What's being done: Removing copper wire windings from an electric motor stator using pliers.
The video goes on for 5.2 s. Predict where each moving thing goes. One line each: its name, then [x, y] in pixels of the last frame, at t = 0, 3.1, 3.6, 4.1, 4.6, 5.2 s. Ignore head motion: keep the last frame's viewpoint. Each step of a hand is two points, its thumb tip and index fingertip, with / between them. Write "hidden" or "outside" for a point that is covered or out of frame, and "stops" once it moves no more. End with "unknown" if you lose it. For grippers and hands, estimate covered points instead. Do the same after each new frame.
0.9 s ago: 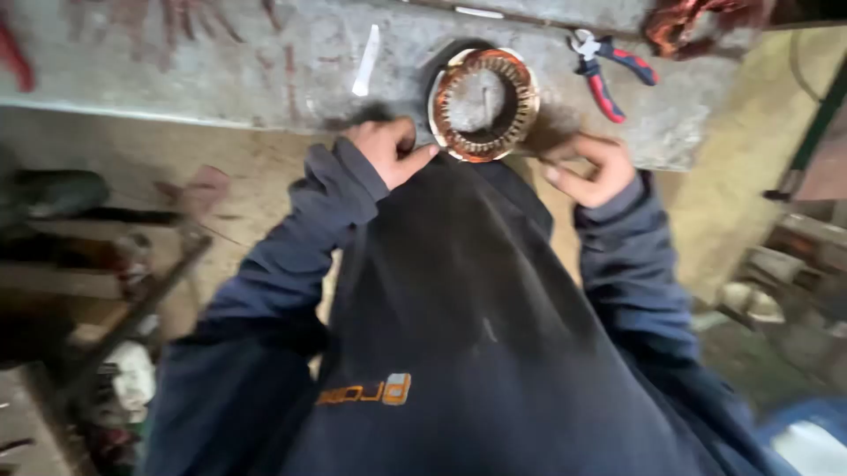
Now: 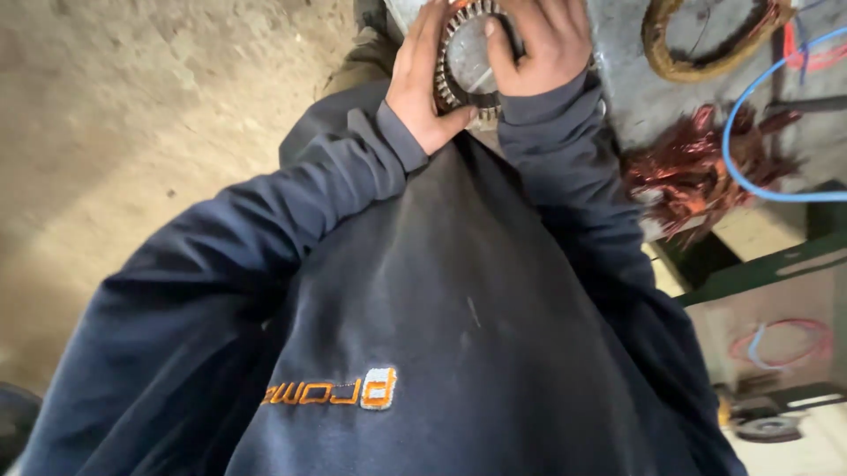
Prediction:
ring-shaped motor stator: [479, 56] [420, 116] [414, 85] [414, 85] [414, 85] [410, 80]
left hand: [472, 113]/[438, 5] [400, 98]/[406, 55] outside [339, 88]/[343, 21] [332, 56]/[346, 37] [354, 41]/[336, 25]
right hand: [500, 26]/outside [469, 108]/[483, 100] [478, 163]/[486, 157] [434, 146]/[470, 111] [437, 148]/[471, 118] [436, 140]/[462, 111]

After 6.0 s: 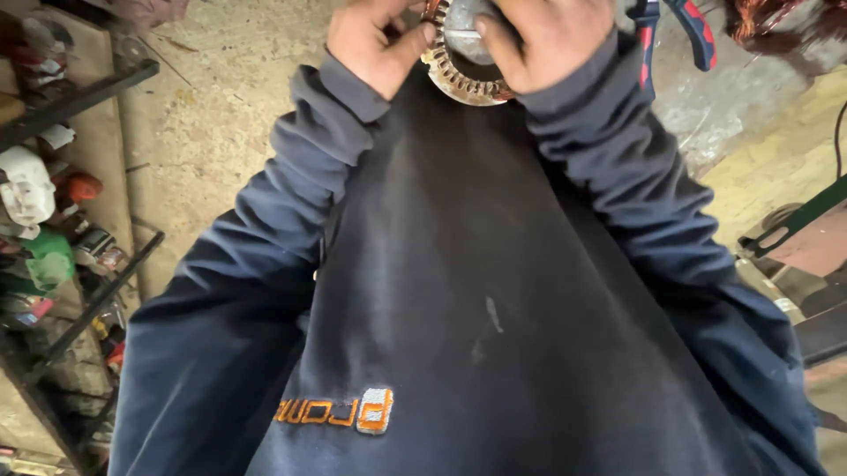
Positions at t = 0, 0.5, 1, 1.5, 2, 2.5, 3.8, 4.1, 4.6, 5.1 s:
ring-shaped motor stator: [484, 38] [478, 47] [478, 53] [485, 52] [481, 57] [486, 46] [487, 69] [475, 77] [475, 64] [478, 67]
left hand: [430, 30]/[428, 8] [444, 56]/outside [448, 66]/outside [451, 67]/[437, 1] [455, 71]/outside [438, 50]/outside [453, 74]/[437, 10] [448, 91]/[438, 16] [440, 63]/[436, 10] [447, 42]/[449, 2]
right hand: [498, 29]/outside [462, 34]/[452, 13] [452, 62]/[427, 34] [464, 65]/[445, 38] [467, 53]/[439, 36] outside [448, 76]/[471, 47] [456, 73]/[481, 56] [473, 55]/[466, 25] [458, 64]/[460, 44]

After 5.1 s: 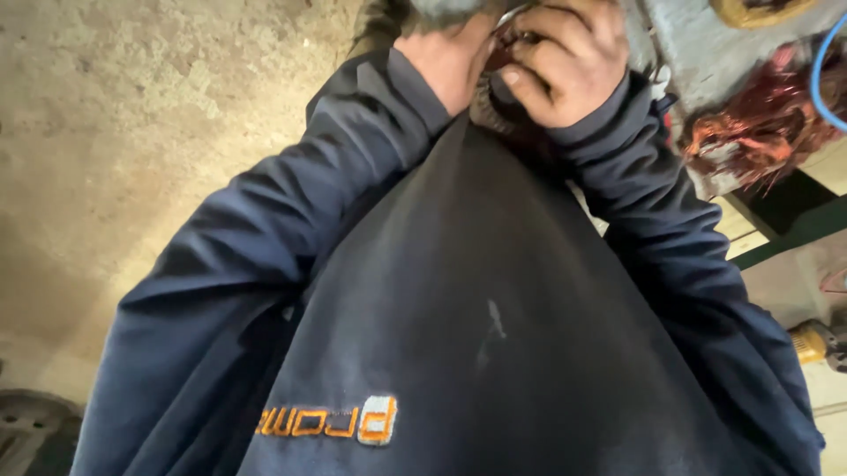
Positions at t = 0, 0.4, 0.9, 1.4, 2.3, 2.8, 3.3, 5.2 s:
ring-shaped motor stator: [524, 77] [520, 81] [534, 54] [492, 23] [512, 73] [502, 71] [496, 60] [517, 90]
red and blue cutting pliers: [663, 100] [663, 100] [697, 58] [728, 85] [506, 123] [495, 117] [511, 105] [508, 192]
left hand: [489, 41]/outside [475, 53]/[495, 14] [470, 51]/[499, 3] [455, 4]/outside [456, 27]/[500, 28] [463, 39]/[477, 27] [441, 46]/outside [471, 67]/[510, 55]
right hand: [510, 70]/[519, 50] [497, 68]/[514, 50] [649, 70]/[702, 30] [662, 91]/[695, 55] [475, 166]/[522, 121] [454, 149]/[498, 107] [468, 140]/[515, 102] [437, 205]/[484, 175]

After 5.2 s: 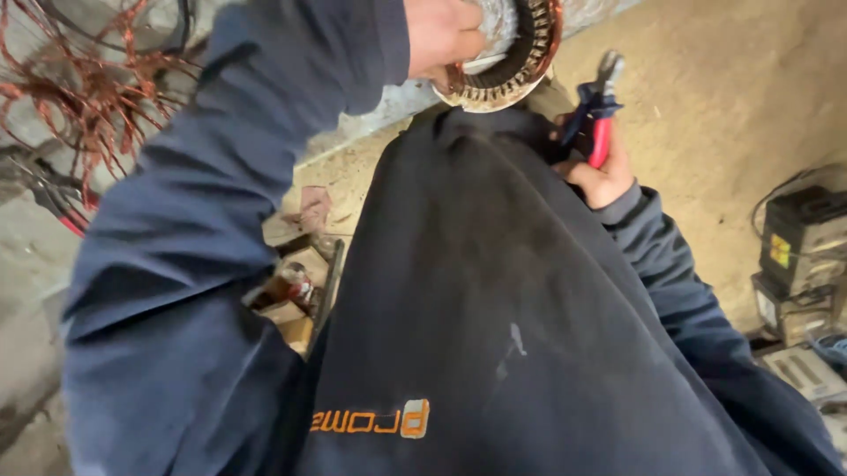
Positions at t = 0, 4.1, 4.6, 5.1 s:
red and blue cutting pliers: [596, 108] hidden [528, 93] [490, 148]

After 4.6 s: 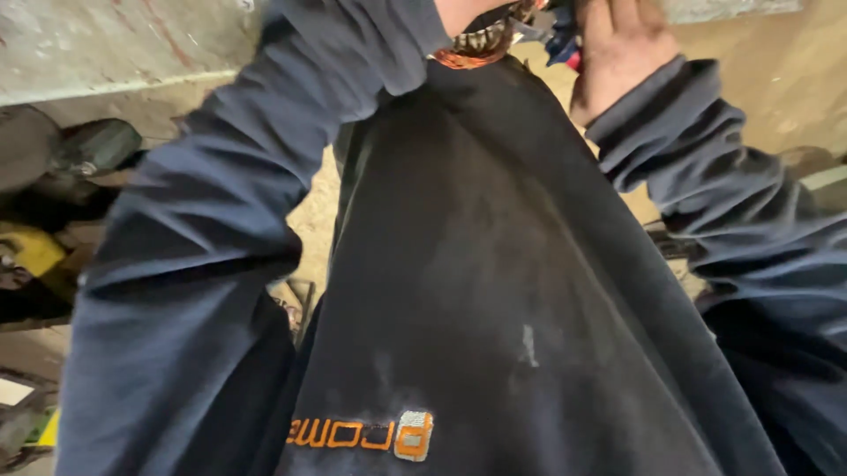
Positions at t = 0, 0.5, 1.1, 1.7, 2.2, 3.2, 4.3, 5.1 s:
red and blue cutting pliers: [559, 37] [492, 93] [567, 101] outside outside outside outside [793, 35]
small bundle of copper wire: hidden [432, 57] [423, 37] [544, 15] outside [618, 80] [653, 24] outside
right hand: [594, 70]/[591, 20] [507, 133]/[471, 121] [570, 126]/[541, 82] [476, 68]/[467, 3] [631, 63]/outside [618, 99]/[652, 71] outside [731, 94]/[755, 16]

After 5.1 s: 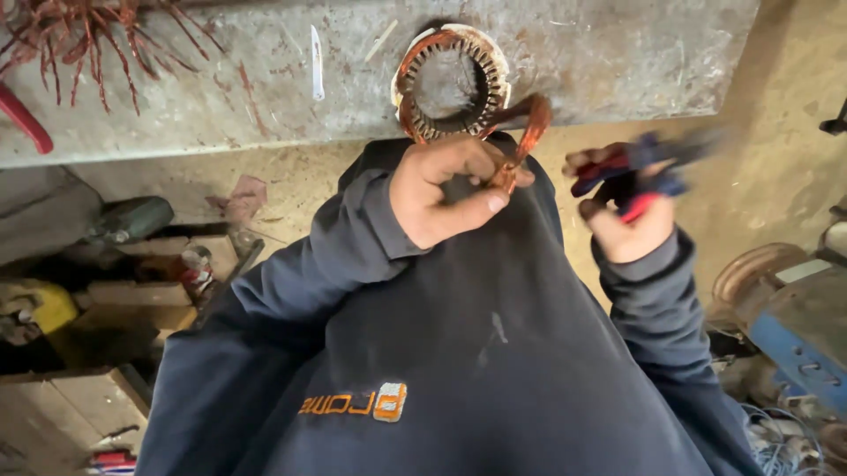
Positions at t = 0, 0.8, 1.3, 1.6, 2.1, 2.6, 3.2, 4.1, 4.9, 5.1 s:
red and blue cutting pliers: [642, 172] [571, 173] [575, 173] [573, 172] [569, 180] [576, 179] [576, 181] [572, 194] [628, 172] [648, 112]
small bundle of copper wire: [524, 139] [528, 130] [535, 132] [535, 135] [522, 140] [497, 167] [495, 177] [505, 186] [519, 202] [531, 195]
left hand: [499, 195]/[490, 184] [499, 179]/[506, 170] [505, 183]/[505, 170] [508, 193]/[505, 178] [484, 160]/[499, 165] [498, 180]/[487, 185] [492, 176]/[486, 188] [505, 192]/[489, 200] [502, 193]/[490, 204] [505, 196]/[500, 200]
right hand: [594, 210]/[600, 164] [588, 187]/[634, 131] [584, 195]/[629, 132] [572, 183]/[632, 133] [603, 190]/[639, 141] [642, 177]/[630, 119] [632, 155]/[623, 117] [608, 202]/[607, 163] [603, 207]/[609, 160] [627, 157]/[637, 110]

